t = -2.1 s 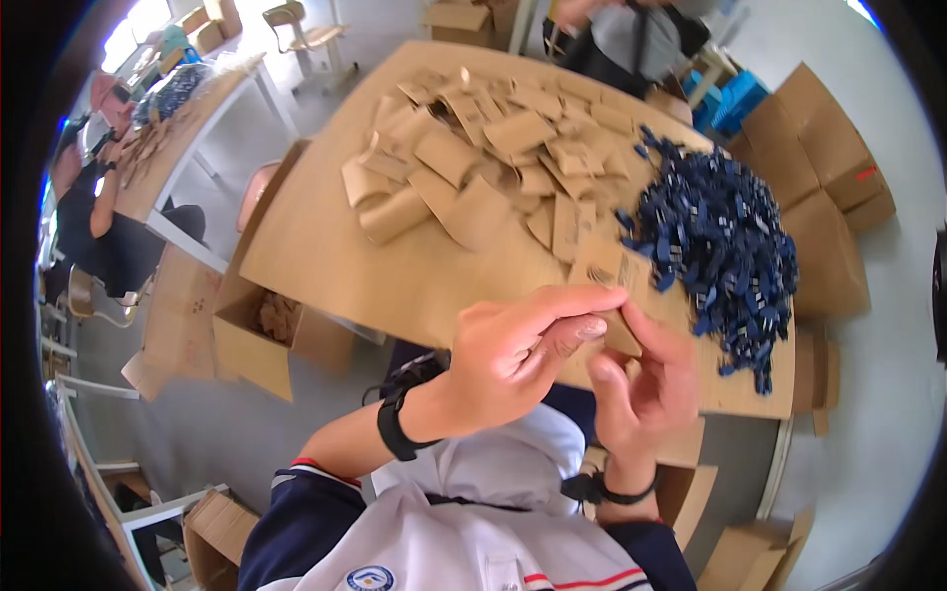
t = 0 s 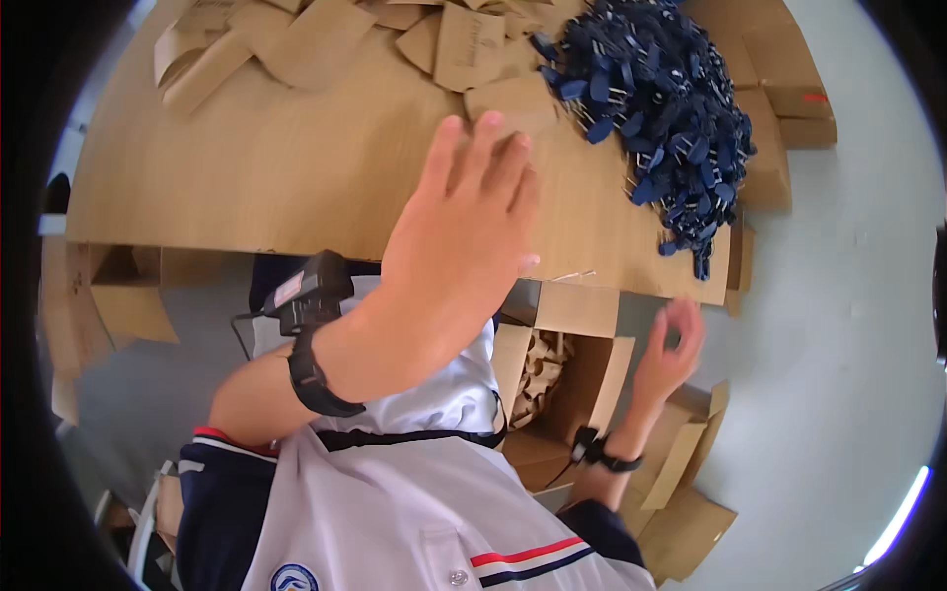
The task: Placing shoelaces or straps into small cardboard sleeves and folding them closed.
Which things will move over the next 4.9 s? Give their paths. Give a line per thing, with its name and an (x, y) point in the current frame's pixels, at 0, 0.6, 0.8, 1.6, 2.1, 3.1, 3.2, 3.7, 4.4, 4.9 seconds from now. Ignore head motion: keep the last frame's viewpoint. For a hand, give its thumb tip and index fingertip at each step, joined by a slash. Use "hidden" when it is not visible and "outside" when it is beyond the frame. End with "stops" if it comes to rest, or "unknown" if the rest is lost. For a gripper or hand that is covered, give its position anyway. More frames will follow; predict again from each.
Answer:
coiled navy earphone cord: hidden (741, 100) (802, 96) (753, 103) (766, 102) (906, 213) hidden (683, 232) (771, 294) (709, 352)
brown cardboard sleeve: (511, 103) (511, 103) (501, 101) (460, 92) (435, 88) (525, 265) (537, 271) (475, 208) (467, 189) (471, 183)
left hand: (519, 248)/(529, 170) (441, 324)/(519, 187) (639, 203)/(681, 61) (760, 92)/(683, 80) (388, 76)/(437, 74) (576, 317)/(611, 262) (596, 337)/(624, 272) (585, 269)/(579, 216) (583, 262)/(542, 219) (566, 255)/(552, 194)
right hand: (656, 314)/(678, 299) (755, 102)/(756, 81) (860, 140)/(850, 113) (749, 129)/(750, 79) (772, 109)/(803, 84) unknown

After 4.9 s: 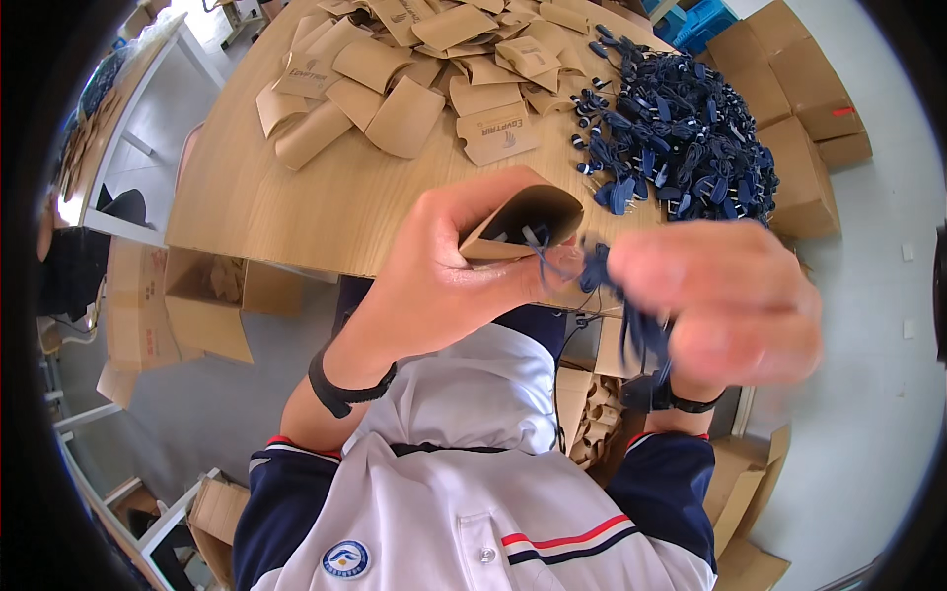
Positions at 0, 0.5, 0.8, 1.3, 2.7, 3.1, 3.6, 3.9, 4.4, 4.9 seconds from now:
coiled navy earphone cord: (621, 288) (579, 225) (563, 219) (498, 248) hidden hidden hidden hidden hidden hidden
brown cardboard sleeve: (518, 229) (517, 259) (511, 264) (486, 263) (640, 263) (622, 307) (598, 371) (648, 254) (587, 328) (587, 224)
left hand: (574, 268)/(565, 231) (574, 295)/(575, 271) (570, 312)/(577, 274) (535, 292)/(541, 264) (530, 335)/(578, 359) (585, 335)/(532, 269) (602, 376)/(608, 250) (585, 321)/(619, 298) (561, 315)/(609, 281) (609, 251)/(610, 224)
right hand: (681, 372)/(691, 339) (616, 214)/(616, 178) (597, 208)/(596, 174) (526, 276)/(516, 247) (646, 388)/(609, 173) (577, 357)/(528, 283) (522, 369)/(533, 326) (578, 286)/(554, 237) (617, 299)/(615, 242) (620, 257)/(618, 258)

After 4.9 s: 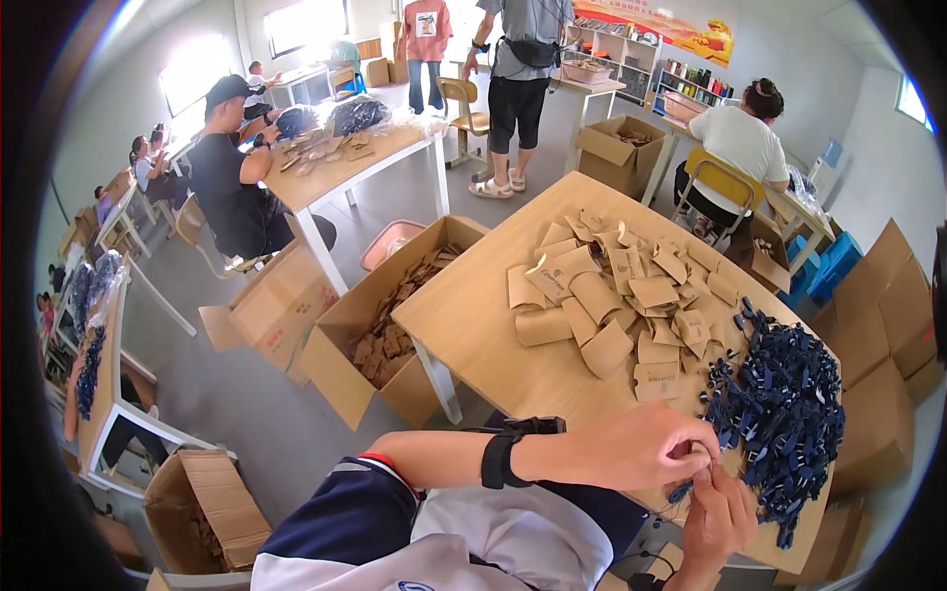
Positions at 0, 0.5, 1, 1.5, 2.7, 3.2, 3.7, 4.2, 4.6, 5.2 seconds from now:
brown cardboard sleeve: (695, 451) (712, 443) (652, 552) (612, 560) hidden hidden hidden hidden hidden hidden
coiled navy earphone cord: hidden hidden (694, 487) (694, 487) (685, 478) (676, 532) (670, 494) (682, 475) (690, 479) (783, 443)
brown cardboard sleeve: (658, 381) (658, 381) (658, 381) (658, 381) (658, 381) (658, 381) (658, 381) (658, 381) (658, 381) (640, 395)
left hand: (702, 467)/(707, 454) (690, 464)/(709, 448) (650, 529)/(662, 530) (626, 552)/(627, 545) (689, 485)/(695, 466) (684, 506)/(671, 521) (680, 489)/(682, 445) (672, 469)/(683, 454) (671, 448)/(668, 451) (631, 380)/(663, 387)
right hand: (706, 474)/(705, 473) (700, 485)/(702, 478) (615, 567)/(626, 543) outside/(593, 571) (669, 507)/(717, 483) (726, 533)/(716, 513) (673, 494)/(697, 461) (676, 484)/(708, 451) (677, 487)/(695, 468) (783, 439)/(811, 415)

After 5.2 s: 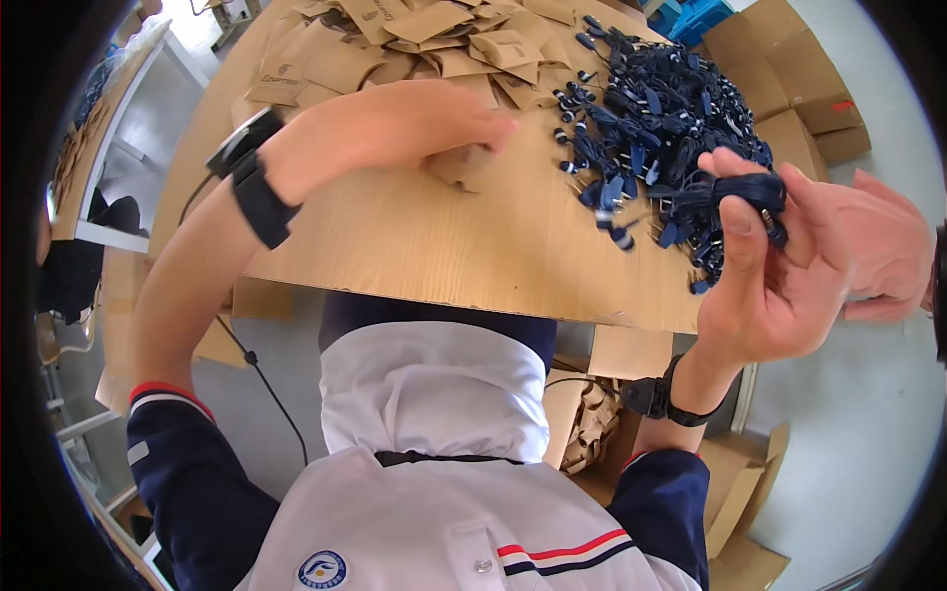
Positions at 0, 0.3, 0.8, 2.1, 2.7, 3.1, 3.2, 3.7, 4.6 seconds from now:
coiled navy earphone cord: (732, 198) (783, 181) (695, 203) hidden hidden hidden hidden hidden hidden
brown cardboard sleeve: (462, 163) (463, 189) (546, 288) (472, 203) (536, 170) (547, 215) (557, 215) (565, 299) (585, 247)
left hand: (440, 148)/(491, 140) (450, 216)/(489, 168) (587, 336)/(584, 284) (483, 181)/(551, 188) (518, 213)/(532, 171) (501, 286)/(541, 260) (492, 302)/(547, 289) (528, 337)/(504, 305) (545, 288)/(558, 286)
right hand: (739, 194)/(784, 153) (813, 206)/(852, 136) (780, 228)/(788, 77) (523, 288)/(554, 216) (567, 239)/(576, 216) (606, 210)/(543, 187) (560, 212)/(516, 212) (509, 323)/(488, 327) (542, 262)/(547, 199)

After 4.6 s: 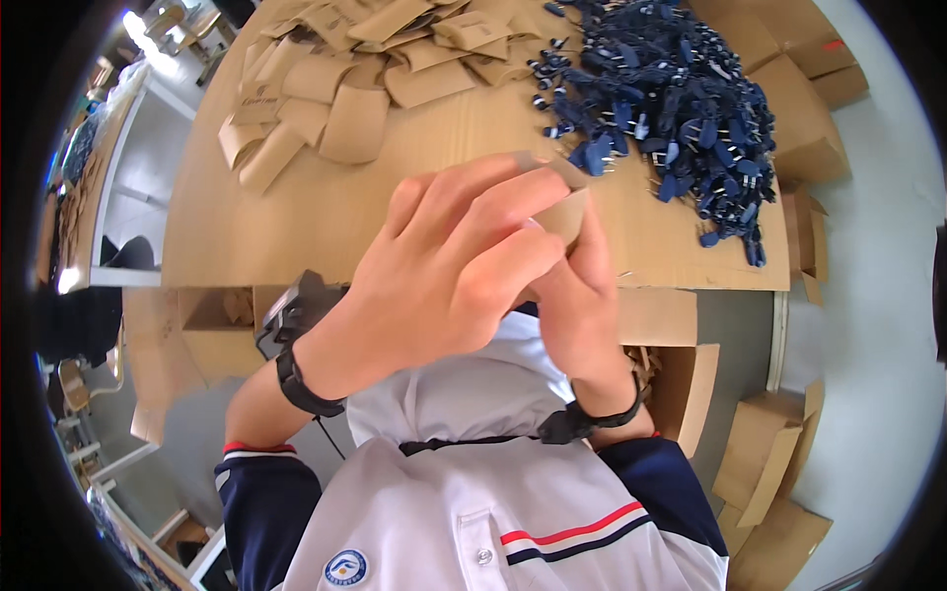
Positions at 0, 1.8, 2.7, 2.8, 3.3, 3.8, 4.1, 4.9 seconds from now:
brown cardboard sleeve: (559, 207) (525, 393) (756, 387) hidden hidden hidden hidden hidden
coiled navy earphone cord: hidden hidden hidden hidden hidden (665, 65) (660, 50) (616, 69)
brown cardboard sleeve: (354, 124) (354, 124) (354, 124) (354, 124) (354, 124) (354, 124) (354, 124) (355, 151)
left hand: (527, 255)/(532, 249) (535, 343)/(550, 348) (454, 295)/(426, 167) (379, 267)/(376, 178) (352, 264)/(357, 187) (456, 192)/(495, 99) (653, 87)/(639, 46) (448, 112)/(462, 76)
right hand: (515, 228)/(515, 165) (514, 418)/(496, 370) (753, 366)/(778, 366) (697, 380)/(726, 374) (655, 190)/(634, 157) (686, 54)/(676, 45) (765, 33)/(747, 14) (630, 66)/(635, 32)

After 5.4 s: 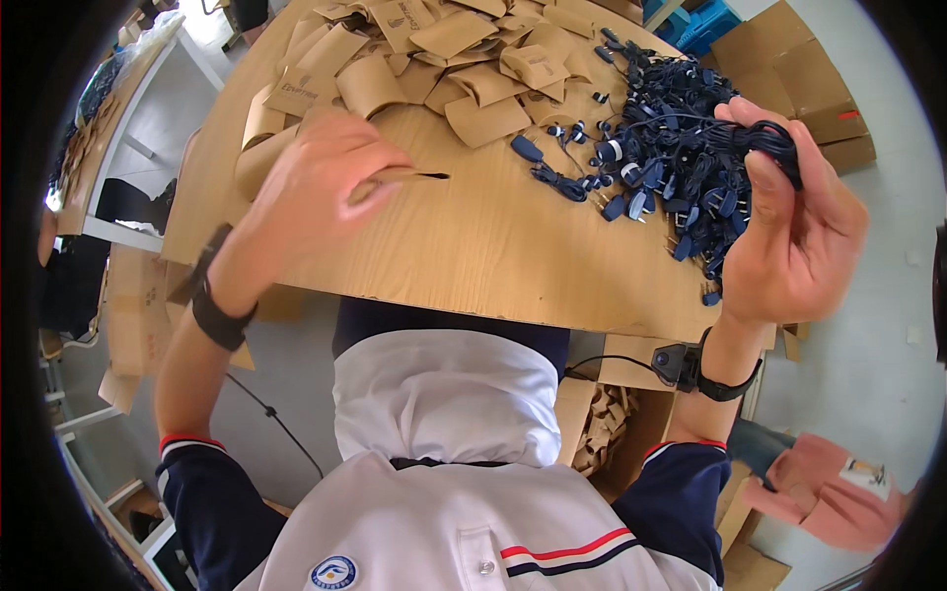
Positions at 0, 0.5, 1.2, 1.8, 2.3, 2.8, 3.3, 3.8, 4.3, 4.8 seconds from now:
coiled navy earphone cord: (752, 143) (784, 296) (563, 270) hidden hidden hidden hidden hidden hidden hidden
brown cardboard sleeve: (397, 180) (565, 303) (521, 287) (493, 295) (475, 309) (609, 205) (607, 214) (579, 308) (566, 293) (617, 235)
left hand: (352, 182)/(391, 155) (603, 346)/(600, 300) (579, 327)/(587, 279) (536, 326)/(556, 302) (506, 328)/(516, 314) (570, 186)/(602, 153) (575, 337)/(628, 313) (573, 325)/(523, 259) (582, 327)/(577, 227) (575, 291)/(589, 285)
right hand: (756, 150)/(777, 100) (811, 365)/(878, 258) (598, 297)/(597, 236) (534, 321)/(517, 291) (510, 319)/(491, 298) (576, 325)/(614, 276) (630, 384)/(613, 348) (519, 359)/(481, 290) (517, 323)/(534, 264) (571, 304)/(568, 210)

